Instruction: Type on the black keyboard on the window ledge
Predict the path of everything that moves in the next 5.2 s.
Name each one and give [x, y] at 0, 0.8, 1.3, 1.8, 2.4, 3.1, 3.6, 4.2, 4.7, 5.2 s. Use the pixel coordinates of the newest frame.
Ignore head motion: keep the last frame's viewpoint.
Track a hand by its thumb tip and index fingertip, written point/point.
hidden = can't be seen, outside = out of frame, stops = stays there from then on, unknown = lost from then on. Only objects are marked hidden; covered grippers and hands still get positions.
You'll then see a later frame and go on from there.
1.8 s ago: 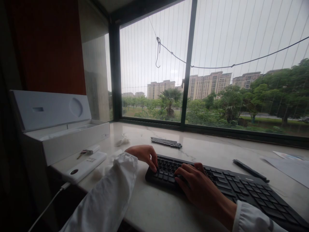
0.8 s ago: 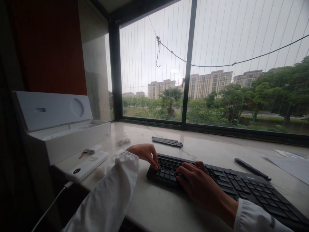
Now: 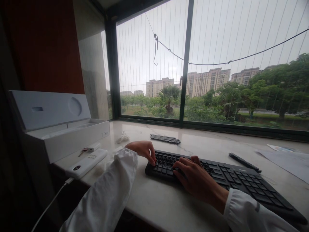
left hand: [155, 167]/[156, 162] [156, 165]/[156, 162] [156, 166]/[155, 162] [154, 166]/[154, 162] [155, 167]/[152, 159] [153, 168]/[151, 156] [155, 168]/[152, 155] [156, 165]/[156, 163] stops

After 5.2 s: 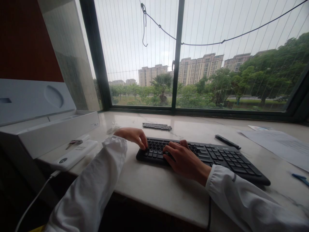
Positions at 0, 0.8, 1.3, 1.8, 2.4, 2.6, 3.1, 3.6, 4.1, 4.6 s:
left hand: [145, 150]/[147, 148] [145, 152]/[147, 149] [148, 152]/[146, 145] [148, 151]/[142, 143] [148, 150]/[143, 142] [147, 151]/[142, 143] [147, 151]/[142, 143] [143, 126]/[141, 125] [145, 125]/[143, 127] [145, 124]/[144, 125]

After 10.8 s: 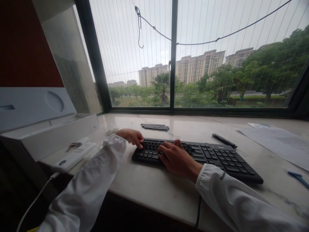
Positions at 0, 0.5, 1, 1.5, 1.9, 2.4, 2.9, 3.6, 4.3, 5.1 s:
left hand: [143, 150]/[138, 142] [143, 150]/[139, 140] [143, 151]/[139, 140] [143, 153]/[138, 141] [144, 152]/[138, 141] [142, 150]/[142, 146] [142, 148]/[142, 146] [143, 148]/[142, 147] [143, 151]/[139, 143] [143, 147]/[143, 147]

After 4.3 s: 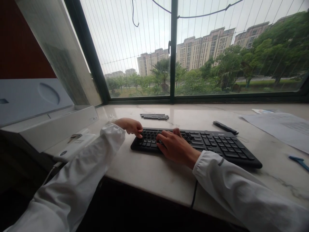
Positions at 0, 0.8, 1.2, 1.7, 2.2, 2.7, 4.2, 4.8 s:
left hand: [141, 140]/[137, 132] [141, 137]/[141, 136] [138, 136]/[142, 135] [138, 136]/[142, 135] [138, 136]/[142, 135] [139, 136]/[141, 136] [134, 140]/[142, 135] [132, 137]/[141, 134]

